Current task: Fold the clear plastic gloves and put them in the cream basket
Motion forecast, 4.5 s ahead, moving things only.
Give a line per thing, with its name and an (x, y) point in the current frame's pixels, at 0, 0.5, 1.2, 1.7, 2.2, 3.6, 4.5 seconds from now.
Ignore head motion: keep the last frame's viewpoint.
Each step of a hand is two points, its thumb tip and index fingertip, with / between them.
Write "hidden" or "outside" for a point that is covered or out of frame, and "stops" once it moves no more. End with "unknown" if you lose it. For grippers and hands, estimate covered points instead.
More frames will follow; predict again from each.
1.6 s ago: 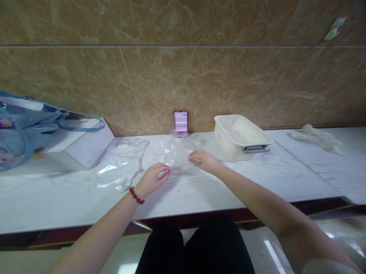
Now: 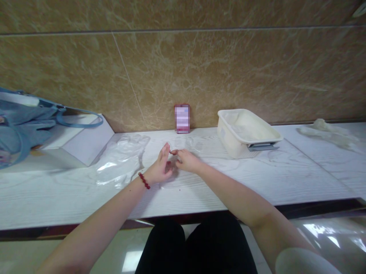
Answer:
clear plastic glove: (172, 161) (172, 163) (175, 163) (181, 161) (188, 156) stops
left hand: (172, 170)/(170, 145) (167, 164)/(171, 139) (165, 165)/(169, 158) (165, 164)/(168, 154) (184, 146)/(184, 144) (186, 152)/(187, 148) (192, 156)/(195, 150)
right hand: (176, 162)/(170, 154) (173, 172)/(172, 167) (185, 161)/(179, 160) (199, 146)/(200, 145) (196, 142)/(195, 142) (200, 157)/(194, 155) (199, 158)/(193, 157)

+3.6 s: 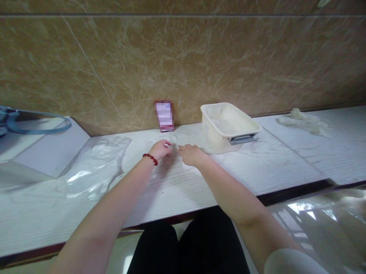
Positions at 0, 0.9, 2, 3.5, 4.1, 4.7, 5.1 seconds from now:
clear plastic glove: (173, 155) (173, 157) (162, 161) (159, 146) (160, 146) (163, 145) (163, 146)
left hand: (169, 152)/(171, 147) (176, 155)/(179, 149) (143, 194)/(149, 188) (147, 143)/(146, 142) (146, 143)/(145, 141) (163, 145)/(164, 139) (163, 147)/(161, 140)
right hand: (183, 155)/(178, 153) (182, 157)/(177, 156) (184, 151)/(179, 151) (173, 139)/(177, 141) (174, 137)/(178, 138) (166, 143)/(165, 138) (165, 145)/(166, 138)

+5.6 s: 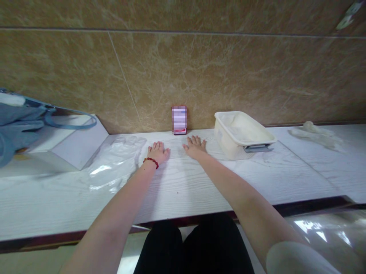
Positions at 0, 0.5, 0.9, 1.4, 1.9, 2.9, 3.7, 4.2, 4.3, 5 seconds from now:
clear plastic glove: (176, 148) (185, 155) (183, 151) (184, 150) (184, 145) (177, 154) (179, 157) (179, 156) (179, 156) (177, 159)
left hand: (167, 148)/(162, 142) (177, 157)/(177, 148) (184, 161)/(183, 151) (182, 156)/(183, 147) (174, 144)/(178, 144) (169, 155)/(173, 147) (168, 147)/(174, 149) (174, 155)/(173, 149) (174, 154)/(173, 147) (176, 149)/(171, 140)
right hand: (185, 144)/(189, 137) (197, 153)/(192, 150) (194, 152)/(192, 152) (193, 149)/(190, 149) (199, 135)/(194, 134) (187, 154)/(183, 150) (190, 152)/(191, 150) (191, 144)/(189, 143) (188, 148)/(187, 145) (177, 156)/(178, 158)

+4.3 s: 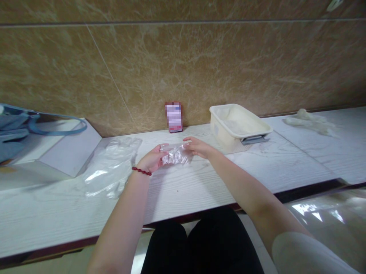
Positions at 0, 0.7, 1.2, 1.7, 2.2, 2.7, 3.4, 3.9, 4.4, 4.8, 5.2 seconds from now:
clear plastic glove: (176, 154) (174, 157) (177, 153) (178, 152) (176, 153) (176, 155) (177, 154) (175, 149) (175, 148) (177, 151) (184, 141)
left hand: (170, 153)/(169, 146) (172, 147)/(167, 139) (166, 140)/(170, 141) (171, 144)/(168, 141) (171, 144)/(169, 141) (172, 150)/(170, 148) (171, 144)/(171, 149) (176, 157)/(172, 146) (173, 150)/(168, 136) (173, 147)/(167, 139) (168, 144)/(166, 139)
right hand: (184, 145)/(184, 142) (174, 154)/(175, 156) (178, 146)/(179, 147) (175, 150)/(176, 151) (177, 151)/(178, 152) (180, 149)/(179, 147) (183, 146)/(180, 148) (179, 153)/(177, 143) (179, 151)/(179, 146) (180, 150)/(180, 148) (190, 138)/(189, 137)

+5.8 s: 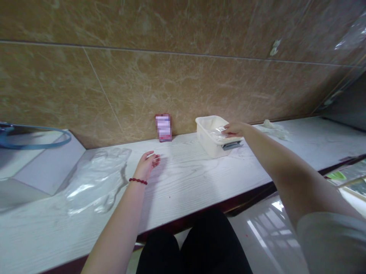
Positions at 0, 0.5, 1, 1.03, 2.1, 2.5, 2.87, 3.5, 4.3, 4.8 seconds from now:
clear plastic glove: hidden hidden hidden hidden hidden hidden hidden (98, 181) (100, 182) (130, 171)
clear plastic glove: hidden hidden hidden hidden hidden hidden hidden (97, 183) (97, 186) (126, 174)
left hand: (156, 156)/(154, 152) (156, 156)/(155, 154) (156, 156)/(154, 154) (156, 156)/(154, 154) (155, 157)/(154, 154) (155, 157)/(155, 155) (151, 157)/(152, 156) (93, 204)/(98, 193) (84, 181)/(87, 182) (114, 164)/(115, 165)
right hand: (221, 134)/(221, 132) (223, 138)/(221, 132) (221, 144)/(215, 143) (221, 144)/(215, 143) (219, 134)/(216, 132) (217, 139)/(211, 136) (218, 134)/(213, 136) (192, 147)/(188, 146) (184, 167)/(180, 167) (142, 170)/(142, 150)

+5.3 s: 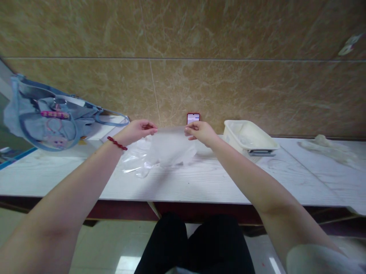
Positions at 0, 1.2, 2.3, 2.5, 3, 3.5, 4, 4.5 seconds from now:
clear plastic glove: (173, 146) (175, 149) (181, 146) (185, 141) (188, 147) (195, 144) (194, 138) (195, 128)
clear plastic glove: (169, 147) (170, 150) (159, 145) (148, 144) (140, 151) (150, 162) stops
left hand: (158, 132)/(157, 131) (160, 134)/(158, 129) (146, 133)/(146, 128) (135, 130)/(135, 128) (132, 133)/(128, 131) (195, 136)/(202, 128) (188, 128)/(189, 123) (187, 124)/(187, 108)
right hand: (183, 130)/(185, 130) (189, 135)/(192, 135) (195, 131)/(201, 132) (203, 126)/(206, 129) (207, 126)/(211, 129) (203, 122)/(205, 126) (206, 116)/(208, 119) (209, 122)/(212, 125)

